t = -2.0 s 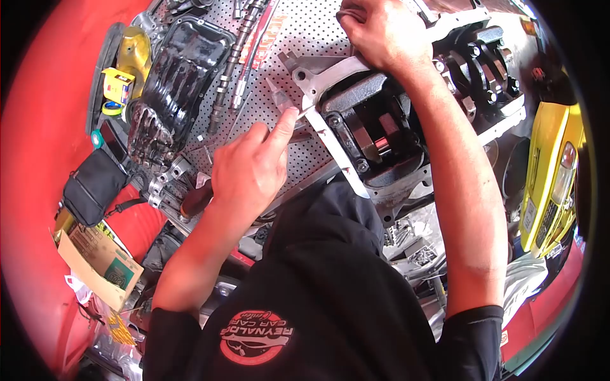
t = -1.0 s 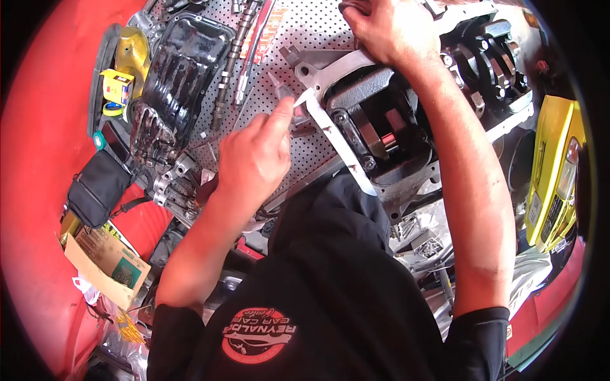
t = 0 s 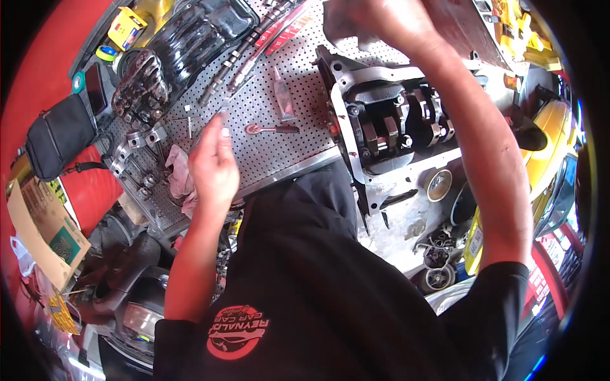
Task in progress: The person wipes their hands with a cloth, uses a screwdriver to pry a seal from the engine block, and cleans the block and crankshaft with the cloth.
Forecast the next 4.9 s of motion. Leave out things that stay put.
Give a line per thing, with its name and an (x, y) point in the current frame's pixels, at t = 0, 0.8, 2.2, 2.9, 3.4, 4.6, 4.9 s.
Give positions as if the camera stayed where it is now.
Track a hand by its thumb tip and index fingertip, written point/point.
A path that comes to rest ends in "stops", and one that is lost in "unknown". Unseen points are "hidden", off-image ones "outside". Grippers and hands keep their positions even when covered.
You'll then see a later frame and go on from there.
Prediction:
black and yellow screwdriver: (225, 107) (240, 154) (281, 83) (253, 118) (241, 128) (383, 80) (407, 80)
dirty gray-brown rag: (343, 23) (383, 39) (460, 41) (390, 73) (475, 54) (426, 219) (407, 208)
left hand: (225, 133)/(221, 117) (307, 116)/(315, 102) (337, 89)/(351, 81) (253, 127)/(250, 128) (242, 139)/(239, 138) (402, 65)/(411, 51) (414, 79)/(430, 62)
right hand: outside (384, 30)/(391, 30) (462, 35)/(465, 33) (393, 71)/(390, 55) (480, 62)/(478, 52) (439, 212)/(444, 214) (416, 205)/(420, 207)

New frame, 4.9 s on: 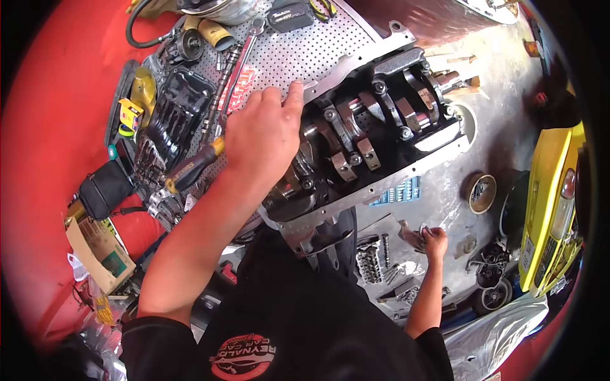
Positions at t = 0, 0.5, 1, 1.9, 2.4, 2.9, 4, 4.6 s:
black and yellow screwdriver: (213, 150) (209, 166) (211, 165) (186, 159) (200, 219) (260, 294) (228, 198) (228, 198)
dirty gray-brown rag: (413, 235) (415, 220) (412, 221) (303, 102) (517, 137) (329, 286) (281, 269) (274, 218)
left hand: (279, 119)/(296, 86) (290, 116)/(296, 88) (290, 119)/(293, 93) (180, 191)/(174, 170) (195, 240)/(190, 234) (275, 301)/(270, 298) (255, 277)/(257, 269) (277, 211)/(272, 216)
right hand: (424, 231)/(430, 233) (426, 213)/(431, 216) (422, 213)/(428, 215) (306, 95)/(297, 85) (507, 118)/(517, 130) (309, 299)/(312, 284) (291, 267)/(286, 266) (288, 271)/(281, 260)

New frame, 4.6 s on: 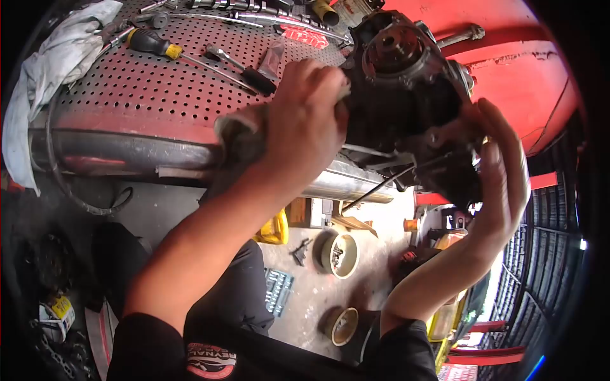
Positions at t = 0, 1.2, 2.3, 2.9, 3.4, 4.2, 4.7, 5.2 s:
black and yellow screwdriver: (173, 51) (173, 51) (173, 51) (173, 51) (313, 47) (238, 36) (245, 21) (309, 82)
dirty gray-brown rag: (243, 135) (283, 115) (316, 127) (264, 115) stops
left hand: (339, 101)/(340, 90) (361, 115)/(385, 95) (356, 84)/(349, 73) (252, 38)/(250, 27) (297, 50)/(333, 40) (320, 70)/(368, 75) (326, 63)/(385, 79) (249, 92)/(305, 73)
right hand: (494, 142)/(487, 106) (506, 163)/(495, 130) (495, 151)/(490, 125) (494, 144)/(489, 118) (523, 206)/(515, 169) (518, 213)/(508, 181) (518, 210)/(515, 175) (353, 228)/(388, 225)

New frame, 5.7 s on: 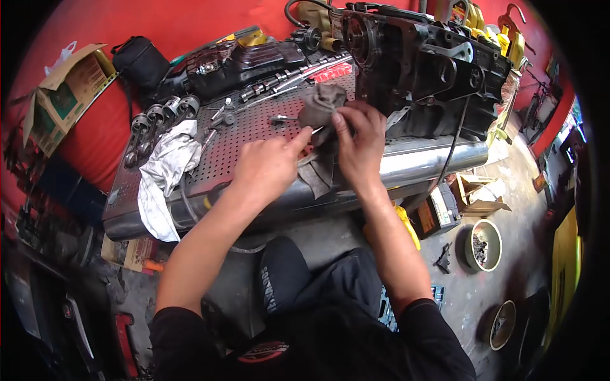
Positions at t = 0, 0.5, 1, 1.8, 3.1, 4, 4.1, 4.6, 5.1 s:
black and yellow screwdriver: (313, 131) (306, 143) (201, 152) (282, 136) (244, 164) (356, 58) (363, 55) hidden hidden
dirty gray-brown rag: (322, 119) (325, 146) (332, 142) (361, 93) (335, 118) (335, 128) (337, 127) (335, 124) (327, 130)
left hand: (292, 153)/(307, 133) (295, 156)/(306, 103) (301, 130)/(326, 111) (350, 98)/(356, 66) (321, 119)/(320, 106) (356, 61)/(359, 55) (363, 59)/(365, 54) (362, 63)/(359, 61) (353, 64)/(352, 61)
right hand: (336, 117)/(342, 110) (330, 132)/(347, 122) (348, 118)/(355, 118) (356, 108)/(358, 102) (346, 109)/(350, 102) (360, 77)/(368, 60) (358, 78)/(370, 61) (364, 81)/(369, 64) (353, 104)/(373, 76)

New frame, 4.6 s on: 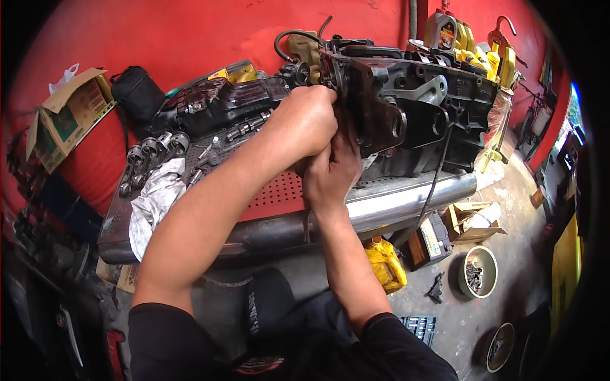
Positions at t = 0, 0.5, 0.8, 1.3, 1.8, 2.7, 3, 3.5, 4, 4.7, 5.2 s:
black and yellow screwdriver: hidden hidden hidden (298, 126) (224, 174) stops
dirty gray-brown rag: (302, 173) (295, 181) (293, 183) (299, 183) (298, 191) (329, 182) (329, 181) (330, 177) (333, 182) (307, 207) (304, 198)
left hand: (325, 111)/(326, 108) (316, 113)/(318, 108) (322, 110)/(322, 104) (297, 134)/(299, 136) (312, 148)/(314, 138) (343, 92)/(339, 85) (343, 89)/(335, 92) (342, 84)/(337, 94) (345, 92)/(343, 92) (331, 96)/(325, 87) (332, 148)/(334, 140)
right hand: (326, 131)/(332, 113) (315, 156)/(335, 126) (309, 147)/(329, 117) (313, 171)/(328, 144) (312, 174)/(312, 159) (319, 171)/(325, 160) (318, 173)/(323, 162) (320, 174)/(320, 165) (310, 174)/(321, 164) (311, 175)/(316, 161) (317, 173)/(325, 154)

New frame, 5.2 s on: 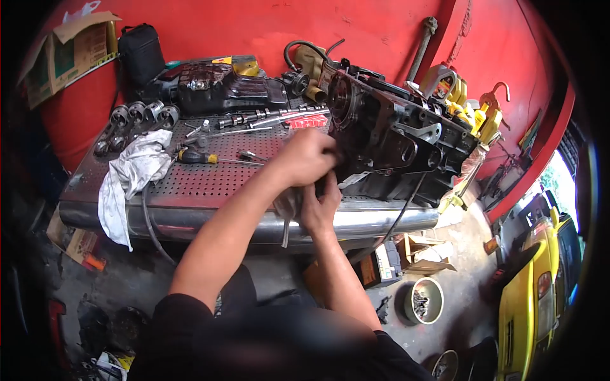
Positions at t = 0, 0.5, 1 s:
dirty gray-brown rag: (291, 198) (298, 172) (335, 86)
left hand: (331, 158)/(333, 152) (301, 172)/(300, 161) (322, 90)/(321, 97)
right hand: (309, 178)/(320, 162) (311, 170)/(302, 168) (308, 91)/(328, 91)

